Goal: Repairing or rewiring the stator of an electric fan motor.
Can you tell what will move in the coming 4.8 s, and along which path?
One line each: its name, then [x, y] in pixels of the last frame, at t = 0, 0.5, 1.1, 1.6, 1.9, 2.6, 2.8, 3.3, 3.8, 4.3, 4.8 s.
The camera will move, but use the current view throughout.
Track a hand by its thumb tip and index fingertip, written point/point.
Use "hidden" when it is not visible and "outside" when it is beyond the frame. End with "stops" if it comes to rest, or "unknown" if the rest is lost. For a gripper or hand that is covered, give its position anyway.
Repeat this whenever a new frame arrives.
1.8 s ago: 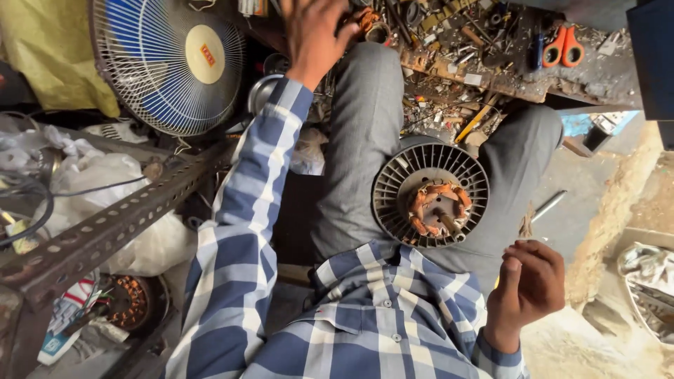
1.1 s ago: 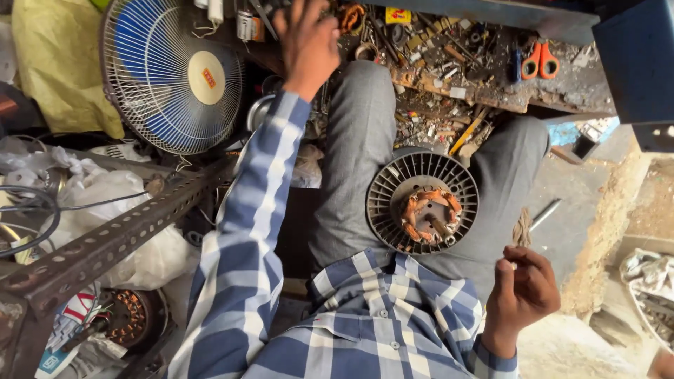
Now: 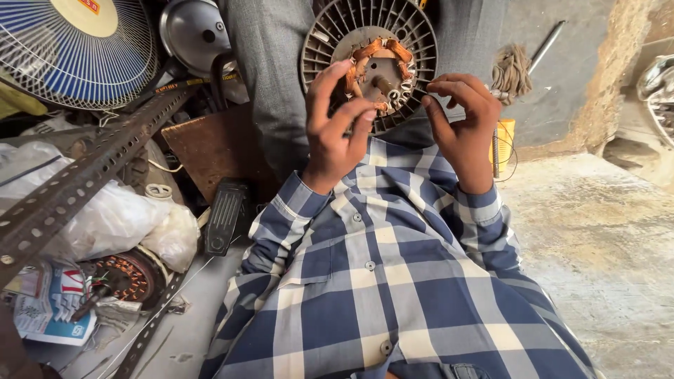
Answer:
copper-wound stator with shaft: [379, 79] [363, 91] [356, 103] [175, 104] [229, 79] [384, 103] [386, 112] [385, 115] [383, 118] [380, 108] [383, 109]
left hand: [375, 109]/[371, 102] [349, 82]/[355, 76] [315, 76]/[347, 69] [166, 102]/[176, 68] [200, 91]/[213, 62] [317, 63]/[342, 64] [329, 71]/[351, 73] [330, 77]/[354, 78] [328, 79]/[348, 77] [326, 74]/[346, 75] [333, 69]/[352, 70]
right hand: [425, 96]/[431, 87] [436, 98]/[443, 89] [410, 124]/[418, 114] [435, 116]/[438, 113] [417, 94]/[419, 89] [409, 138]/[423, 118] [396, 130]/[414, 112] [415, 122]/[426, 115] [389, 116]/[398, 105] [483, 109]/[481, 103] [497, 93]/[522, 84]

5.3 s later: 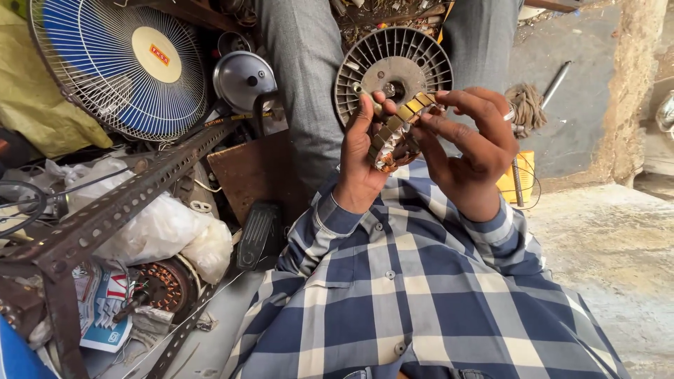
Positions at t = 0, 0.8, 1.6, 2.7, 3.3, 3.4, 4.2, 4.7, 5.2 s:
copper-wound stator with shaft: [403, 133] [403, 131] [432, 147] [413, 103] [415, 106] [412, 102] [412, 102] [401, 105] [387, 108]
left hand: [361, 98]/[379, 102] [358, 99]/[377, 101] [394, 97]/[415, 106] [400, 92]/[404, 65] [381, 96]/[386, 74] [371, 103]/[373, 82] [392, 146]/[386, 146] [368, 136]/[364, 130] [397, 117]/[367, 82]
right hand: [412, 126]/[425, 115] [448, 106]/[442, 113] [504, 155]/[515, 100] [433, 110]/[425, 76] [470, 86]/[475, 75] [487, 81]/[510, 54] [451, 109]/[453, 99] [403, 113]/[408, 107] [538, 95]/[541, 93]

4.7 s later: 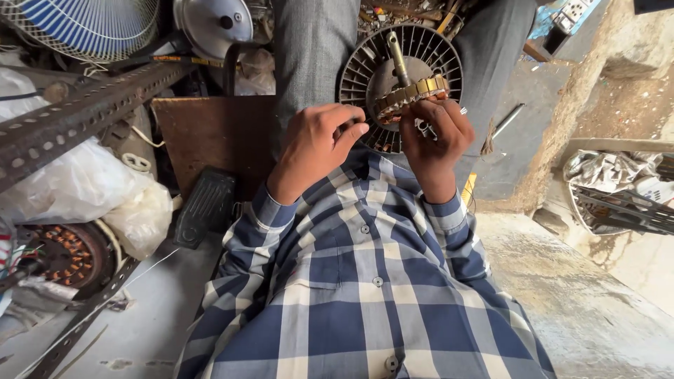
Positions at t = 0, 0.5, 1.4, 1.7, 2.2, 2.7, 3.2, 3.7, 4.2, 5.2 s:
copper-wound stator with shaft: [411, 100] [403, 101] [398, 101] [422, 100] [417, 120] [429, 115] [429, 115] [420, 114] [431, 117] [413, 120]
left hand: [367, 124]/[362, 116] [401, 112]/[386, 63] [394, 104]/[382, 68] [404, 102]/[404, 88] [358, 138]/[349, 134] [389, 147]/[385, 140] [384, 154]/[378, 158] [389, 83]/[389, 74] [429, 137]/[410, 65] [423, 163]/[409, 122]
right hand: [406, 109]/[416, 105] [526, 128]/[532, 127] [418, 101]/[413, 79] [414, 102]/[424, 78] [402, 109]/[420, 81] [455, 143]/[458, 134] [403, 143]/[408, 146] [454, 131]/[462, 111] [443, 135]/[461, 99] [461, 124]/[465, 120]

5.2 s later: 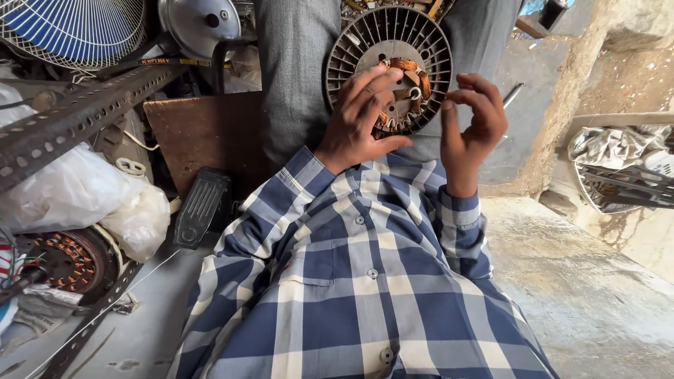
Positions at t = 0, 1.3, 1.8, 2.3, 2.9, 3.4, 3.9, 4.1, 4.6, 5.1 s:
round black vented motor cover: [389, 71] [389, 71] [389, 71] [403, 69] [387, 73] stops
left hand: [412, 143]/[394, 101] [423, 220]/[413, 186] [512, 358]/[484, 370] unknown
right hand: [448, 99]/[452, 94] [512, 109]/[502, 116] [520, 108]/[531, 90] [430, 115]/[447, 74] [424, 126]/[441, 80] [407, 147]/[403, 116] [427, 156]/[416, 135] [433, 152]/[424, 123] [428, 153]/[419, 123] [405, 153]/[392, 118]

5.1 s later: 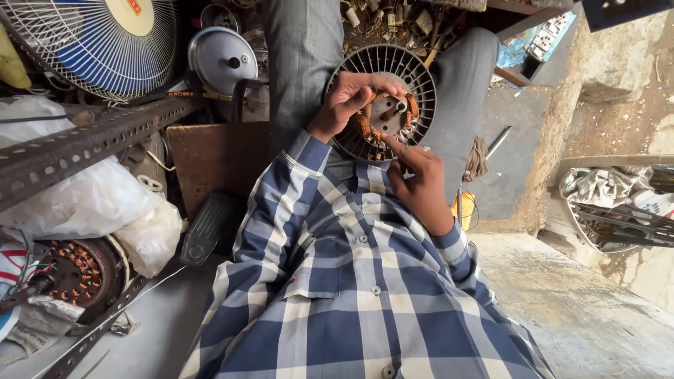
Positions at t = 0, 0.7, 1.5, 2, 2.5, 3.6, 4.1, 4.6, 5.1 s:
copper-wound stator with shaft: [385, 114] [380, 115] [384, 114] [387, 118] [391, 119] [391, 129] [391, 130] [385, 133] [383, 135]
left hand: [367, 89]/[394, 94] [365, 88]/[390, 94] [346, 99]/[352, 90] [379, 127]/[379, 95] [403, 117]/[408, 99] [368, 87]/[379, 91] [367, 86]/[378, 91] [363, 89]/[374, 95] [366, 91]/[377, 96]
right hand: [396, 165]/[383, 133] [411, 162]/[407, 134] [435, 151]/[435, 123] [432, 147]/[430, 122] [428, 151]/[425, 131] [414, 150]/[416, 150] [409, 162]/[408, 137] [409, 166]/[398, 146] [410, 162]/[400, 138]

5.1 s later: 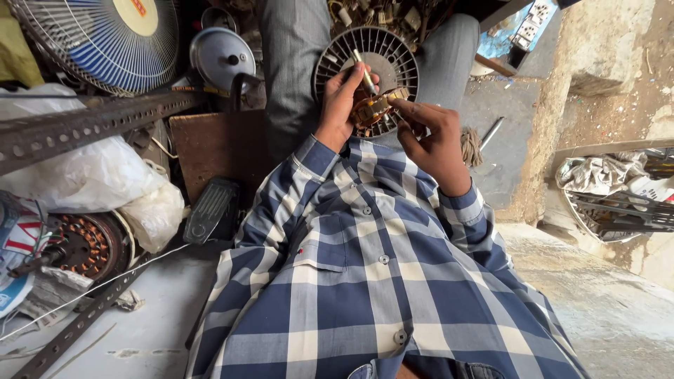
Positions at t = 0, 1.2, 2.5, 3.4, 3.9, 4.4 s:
copper-wound stator with shaft: [378, 108] [378, 92] [375, 95] [377, 97] [379, 96] [380, 91]
left hand: [360, 64]/[371, 71] [376, 69]/[384, 65] [375, 76]/[386, 72] [389, 91]/[395, 85] [390, 90]/[396, 85] [355, 90]/[357, 84]
right hand: [405, 123]/[394, 97] [408, 144]/[400, 110] [424, 115]/[424, 82] [406, 85]/[405, 83] [406, 92]/[409, 85] [399, 86]/[402, 77]

